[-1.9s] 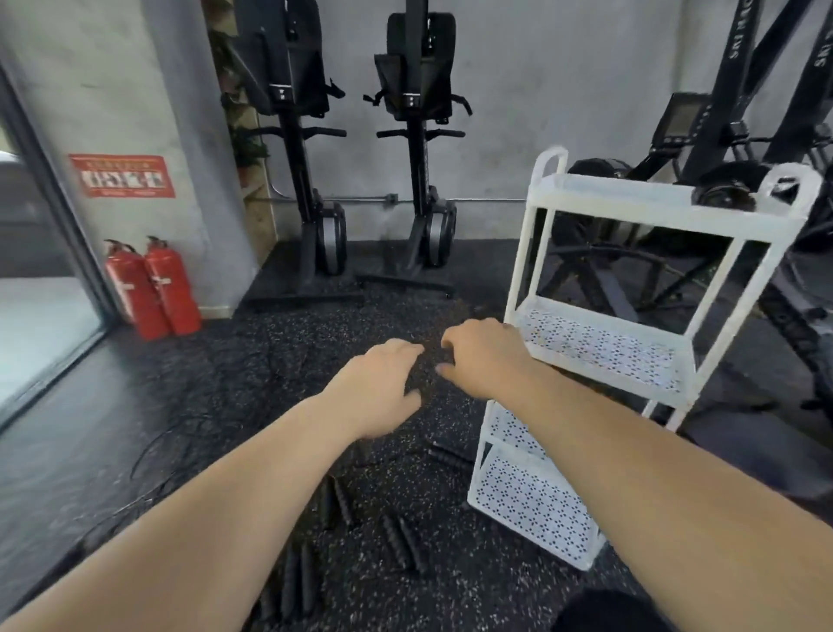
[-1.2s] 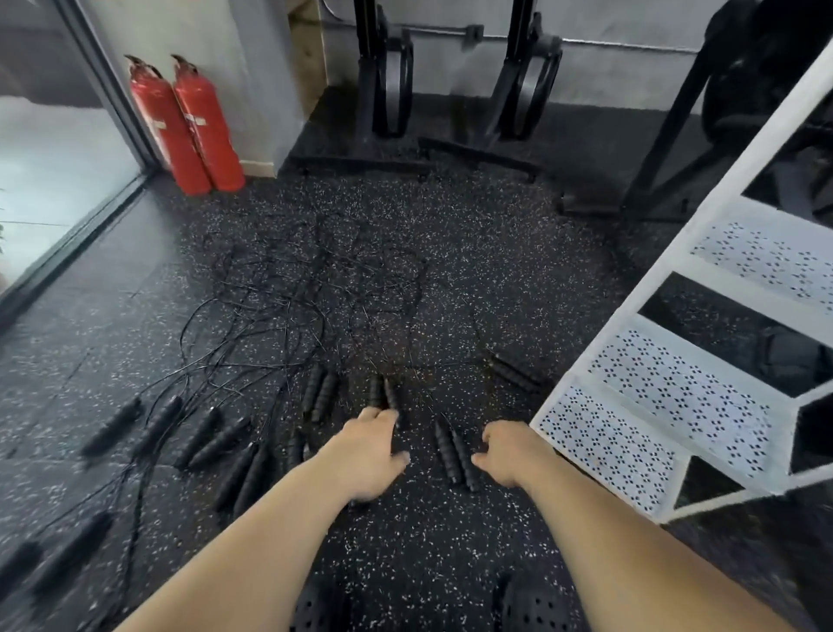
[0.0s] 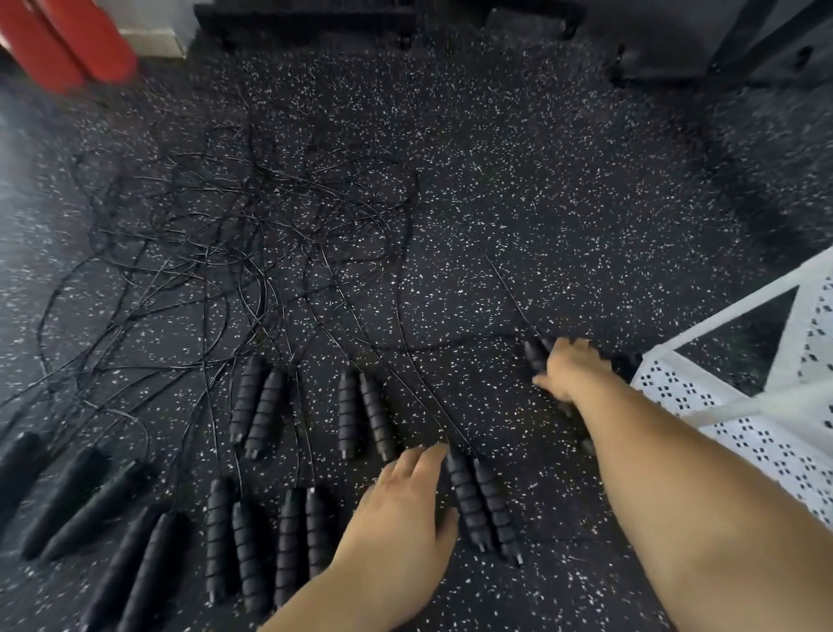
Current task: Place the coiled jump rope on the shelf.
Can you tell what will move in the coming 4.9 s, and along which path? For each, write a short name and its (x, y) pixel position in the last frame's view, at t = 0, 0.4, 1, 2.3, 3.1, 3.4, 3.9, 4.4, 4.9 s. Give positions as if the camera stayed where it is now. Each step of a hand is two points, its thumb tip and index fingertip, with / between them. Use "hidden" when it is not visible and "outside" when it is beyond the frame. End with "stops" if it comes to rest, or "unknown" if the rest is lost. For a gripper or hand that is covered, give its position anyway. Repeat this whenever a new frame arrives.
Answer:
black jump rope with foam handles: (547, 362) (543, 356) hidden outside hidden hidden hidden hidden hidden
left hand: (453, 492)/(446, 421) (429, 491)/(415, 431) unknown

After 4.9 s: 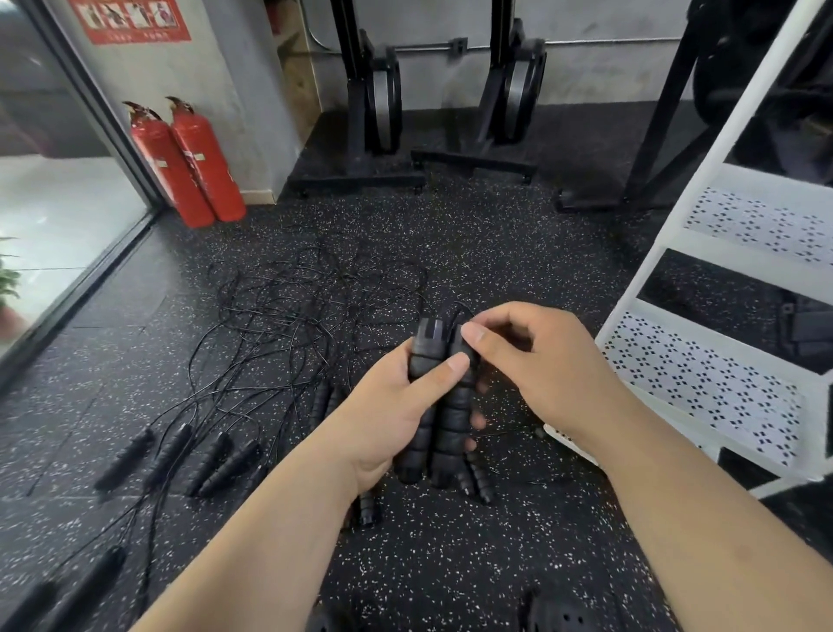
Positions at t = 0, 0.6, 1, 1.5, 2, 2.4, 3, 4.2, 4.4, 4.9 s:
black jump rope with foam handles: (440, 401) (429, 428) (442, 391) (353, 366) (315, 332) (418, 374) (385, 356) (417, 375) (331, 334) (372, 348)
left hand: (463, 361)/(468, 363) (474, 416)/(466, 396) (451, 412)/(425, 364) (390, 355)/(383, 348) (343, 313)/(342, 296) (449, 363)/(469, 335) (416, 343)/(439, 311) (450, 362)/(469, 335) (355, 310)/(369, 291) (395, 325)/(413, 306)
right hand: (469, 329)/(466, 330) (435, 350)/(431, 363) (428, 338)/(437, 359) (490, 326)/(493, 360) (481, 348)/(486, 373) (449, 350)/(441, 359) (459, 324)/(463, 344) (448, 356)/(448, 369) (469, 358)/(473, 379) (459, 369)/(468, 390)

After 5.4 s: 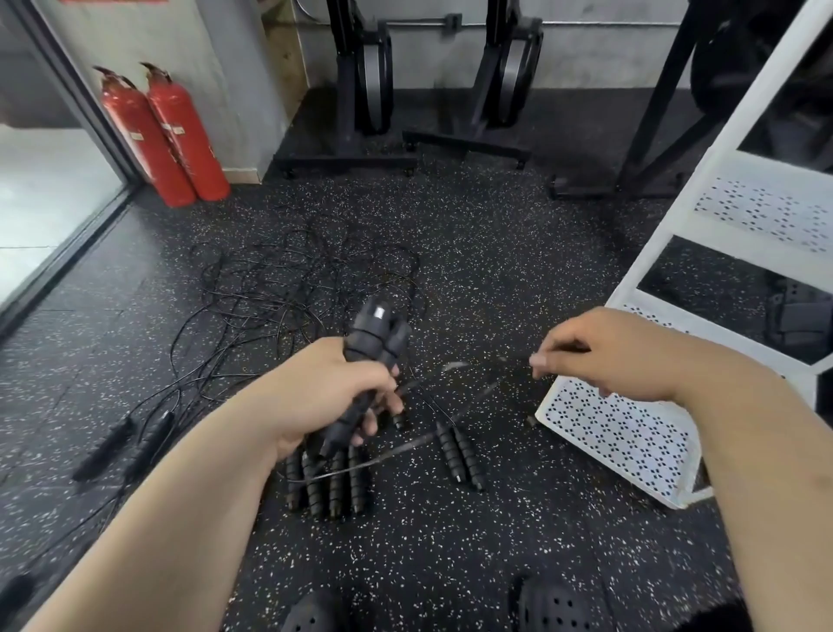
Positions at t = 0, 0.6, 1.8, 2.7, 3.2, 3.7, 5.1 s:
black jump rope with foam handles: (364, 371) (405, 352) (443, 354) (456, 361) (406, 328) (371, 347) (438, 357)
left hand: (387, 387)/(394, 378) (432, 390)/(436, 378) (451, 377)/(425, 324) (468, 384)/(448, 327) (427, 357)/(408, 353) (398, 305)/(420, 312) (454, 402)/(417, 293)
right hand: (529, 357)/(534, 375) (483, 317)/(500, 350) (464, 363)/(443, 312) (460, 327)/(453, 334) (497, 303)/(479, 320) (415, 347)/(398, 315) (458, 324)/(452, 358)

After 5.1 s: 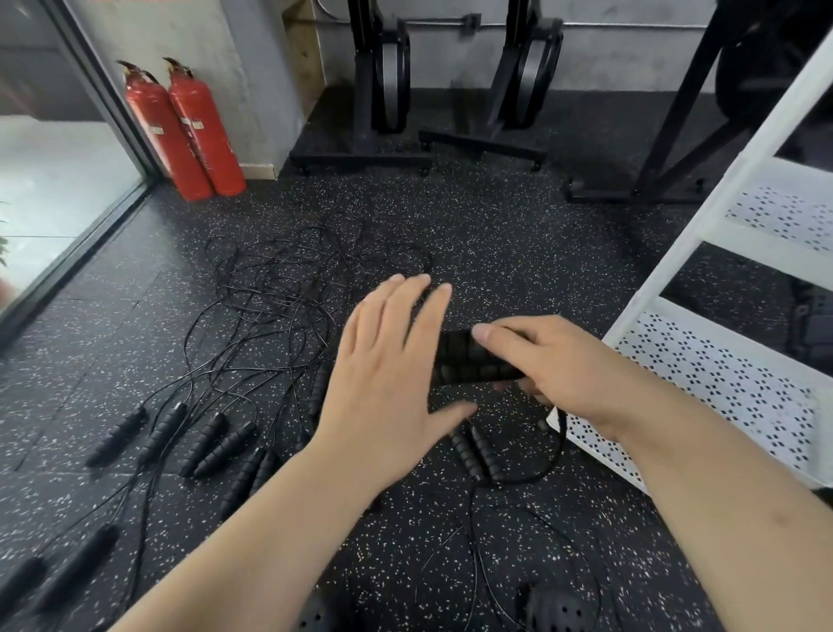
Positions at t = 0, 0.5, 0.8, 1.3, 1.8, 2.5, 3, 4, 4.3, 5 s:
black jump rope with foam handles: (458, 358) (462, 382) (463, 387) (402, 365) (473, 446) (432, 344) (430, 402) (412, 344) (417, 374) (488, 389)
left hand: (473, 405)/(439, 293) (451, 407)/(444, 350) (453, 405)/(443, 361) (389, 381)/(374, 357) (459, 458)/(454, 422) (440, 382)/(412, 350) (421, 424)/(405, 387) (414, 377)/(390, 353) (408, 397)/(386, 361) (486, 426)/(470, 373)
right hand: (480, 326)/(472, 360) (475, 319)/(465, 383) (479, 316)/(461, 385) (468, 407)/(478, 422) (489, 413)/(489, 388) (453, 378)/(443, 414) (467, 395)/(464, 398) (443, 402)/(440, 433) (443, 407)/(446, 420) (487, 362)/(486, 363)

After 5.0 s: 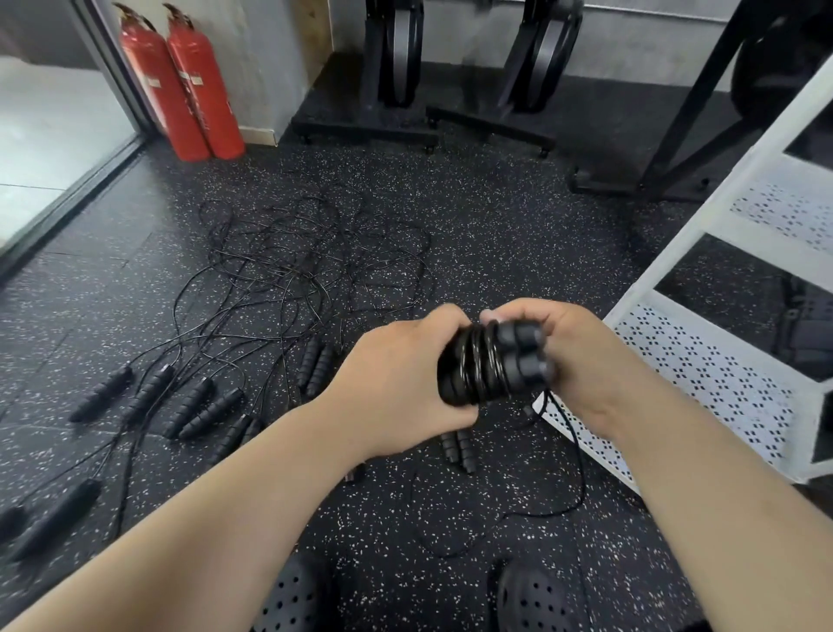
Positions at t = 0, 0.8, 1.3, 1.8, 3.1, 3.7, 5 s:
black jump rope with foam handles: (479, 364) (428, 321) (428, 368) (501, 414) (476, 407) (506, 368) (477, 392)
left hand: (474, 400)/(462, 347) (434, 367)/(413, 312) (418, 402)/(408, 353) (460, 447)/(478, 393) (437, 420)/(456, 377) (477, 422)/(464, 332) (455, 428)/(474, 356)
right hand: (480, 337)/(480, 337) (447, 322)/(464, 379) (459, 352)/(446, 355) (495, 353)/(501, 355) (468, 374)/(486, 358) (483, 341)/(479, 357) (482, 359)/(477, 347)

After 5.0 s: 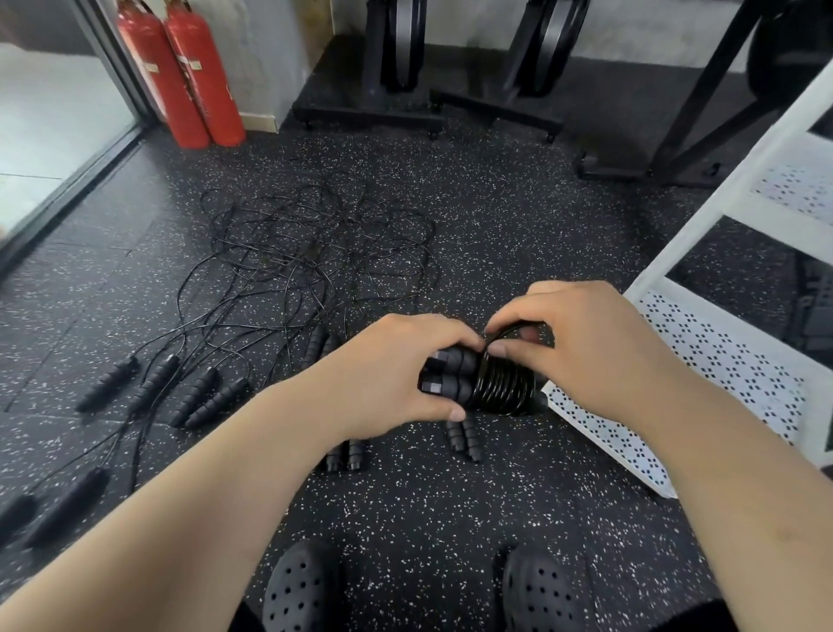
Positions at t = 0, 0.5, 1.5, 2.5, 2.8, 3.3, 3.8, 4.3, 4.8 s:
black jump rope with foam handles: (487, 381) (537, 311) (487, 351) (471, 351) (450, 357) (458, 358) (459, 334) (436, 332) (456, 329)
left hand: (465, 417)/(483, 344) (471, 356)/(471, 301) (471, 353)/(475, 309) (440, 280)/(447, 280) (431, 270)/(482, 291) (464, 269)/(489, 325) (425, 260)/(467, 290) (417, 251)/(452, 284) (456, 263)/(465, 286)
right hand: (492, 347)/(487, 334) (543, 330)/(545, 358) (507, 315)/(489, 324) (489, 280)/(498, 314) (444, 310)/(472, 335) (493, 333)/(489, 315) (518, 270)/(494, 260) (485, 309)/(472, 278) (523, 272)/(505, 258)

